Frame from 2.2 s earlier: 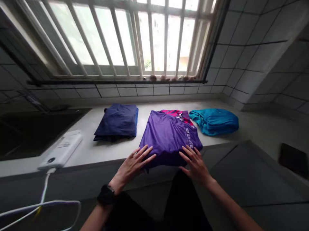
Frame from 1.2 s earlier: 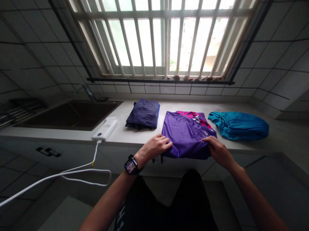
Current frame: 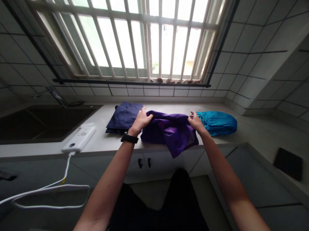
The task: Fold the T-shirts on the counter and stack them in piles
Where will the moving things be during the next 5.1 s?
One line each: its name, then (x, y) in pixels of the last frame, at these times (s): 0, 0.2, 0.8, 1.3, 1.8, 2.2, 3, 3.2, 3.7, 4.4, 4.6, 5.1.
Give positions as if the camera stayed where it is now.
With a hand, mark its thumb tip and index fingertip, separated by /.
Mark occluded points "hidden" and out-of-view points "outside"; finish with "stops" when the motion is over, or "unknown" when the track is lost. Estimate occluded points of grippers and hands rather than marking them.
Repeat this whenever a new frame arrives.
purple T-shirt: (169, 130) (168, 132) (171, 131) (166, 128) (167, 128) (168, 133) (170, 123) (171, 129) (162, 136) (125, 100) (124, 112) (124, 112)
left hand: (153, 115)/(147, 109) (159, 130)/(156, 122) (155, 131)/(156, 123) (156, 119)/(159, 115) (159, 128)/(157, 123) (165, 147)/(159, 138) (160, 111)/(166, 104) (167, 131)/(167, 124) (161, 154)/(160, 137) (125, 116)/(128, 107) (133, 127)/(132, 118) (134, 128)/(132, 119)
right hand: (188, 118)/(188, 112) (176, 137)/(172, 125) (188, 116)/(184, 111) (174, 121)/(172, 120) (171, 129)/(171, 124) (173, 129)/(166, 125) (187, 116)/(183, 111) (179, 125)/(178, 120) (173, 132)/(175, 131) (139, 92)/(138, 83) (132, 115)/(130, 113) (130, 123)/(128, 116)

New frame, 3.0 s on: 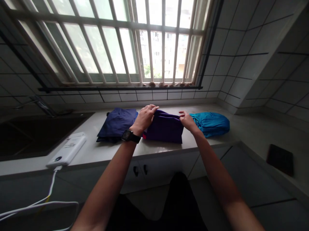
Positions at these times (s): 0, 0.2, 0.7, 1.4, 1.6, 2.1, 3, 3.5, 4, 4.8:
purple T-shirt: (164, 127) (166, 132) (156, 140) (115, 106) (116, 119) stops
teal T-shirt with white print: (213, 123) (213, 123) (213, 123) (213, 123) (213, 123) (213, 123) (208, 122) (176, 110) (174, 119) (172, 132)
left hand: (153, 116)/(158, 109) (162, 135)/(162, 128) (156, 160)/(155, 142) (117, 124)/(120, 114) (127, 134)/(125, 124) (127, 135)/(125, 126) (127, 133)/(122, 125) (129, 134)/(125, 121) (128, 133)/(123, 125) (128, 134)/(124, 125)
right hand: (181, 119)/(177, 114) (174, 128)/(172, 123) (168, 135)/(171, 134) (130, 97)/(129, 89) (125, 121)/(122, 119) (123, 129)/(121, 122) (208, 116)/(207, 116) (188, 85)/(187, 91) (188, 85)/(184, 93) (183, 128)/(178, 130)

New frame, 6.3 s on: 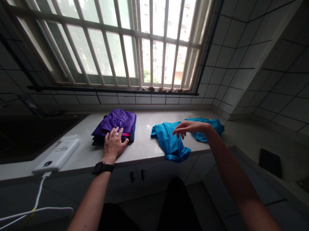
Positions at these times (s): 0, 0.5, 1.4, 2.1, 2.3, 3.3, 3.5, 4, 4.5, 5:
teal T-shirt with white print: (170, 141) (168, 147) (150, 161) (163, 152) (158, 163) (153, 162) (146, 145) (151, 151) (152, 153) (153, 153)
left hand: (126, 138)/(123, 128) (126, 138)/(123, 129) (130, 144)/(128, 150) (157, 155)/(151, 126) (162, 148)/(159, 141) (139, 135)/(129, 147) (135, 111)/(128, 114) (142, 134)/(147, 125) (148, 140)/(150, 138) (146, 139)/(145, 133)
right hand: (173, 134)/(172, 138) (167, 135)/(171, 135) (177, 130)/(192, 129) (155, 111)/(176, 112) (145, 126)/(160, 122) (176, 123)/(180, 125) (179, 105)/(175, 107) (170, 124)/(165, 118) (162, 133)/(161, 129) (183, 134)/(182, 132)

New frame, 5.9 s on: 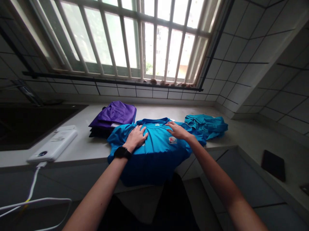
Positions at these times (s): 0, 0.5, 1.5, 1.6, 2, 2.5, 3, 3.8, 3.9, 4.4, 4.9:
left hand: (146, 133)/(145, 128) (145, 135)/(145, 134) (147, 133)/(147, 128) (147, 133)/(147, 129) (147, 133)/(146, 128) (147, 133)/(147, 128) (147, 133)/(147, 128) (128, 129)/(128, 125) (122, 131)/(118, 127) (102, 123)/(96, 124) (119, 130)/(116, 129)
right hand: (167, 130)/(163, 125) (154, 126)/(155, 122) (200, 136)/(206, 135) (197, 136)/(204, 133) (200, 128)/(199, 125) (193, 122)/(188, 121) (179, 134)/(179, 128) (158, 130)/(157, 125) stops

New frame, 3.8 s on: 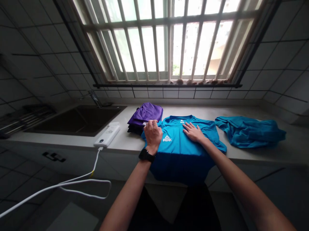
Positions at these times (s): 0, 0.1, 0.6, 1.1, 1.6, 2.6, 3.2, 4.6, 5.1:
left hand: (156, 127)/(156, 123) (151, 128)/(148, 125) (136, 121)/(132, 121) (149, 127)/(146, 127) unknown

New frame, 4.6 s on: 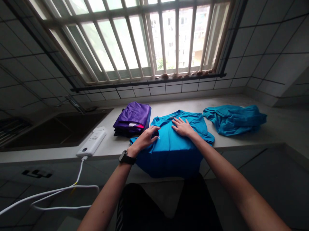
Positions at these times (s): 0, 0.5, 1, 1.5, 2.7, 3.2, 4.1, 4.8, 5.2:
teal T-shirt with white print: (171, 142) (172, 143) (171, 143) (172, 141) (170, 141) (174, 144) (174, 142) (176, 129) (175, 132)
left hand: (158, 136)/(162, 130) (149, 137)/(148, 134) (146, 132)/(146, 128) (150, 117)/(152, 117) (149, 122)/(149, 118) (159, 139)/(162, 140) (156, 147)/(155, 150) (158, 122)/(160, 122) (156, 146)/(156, 146)

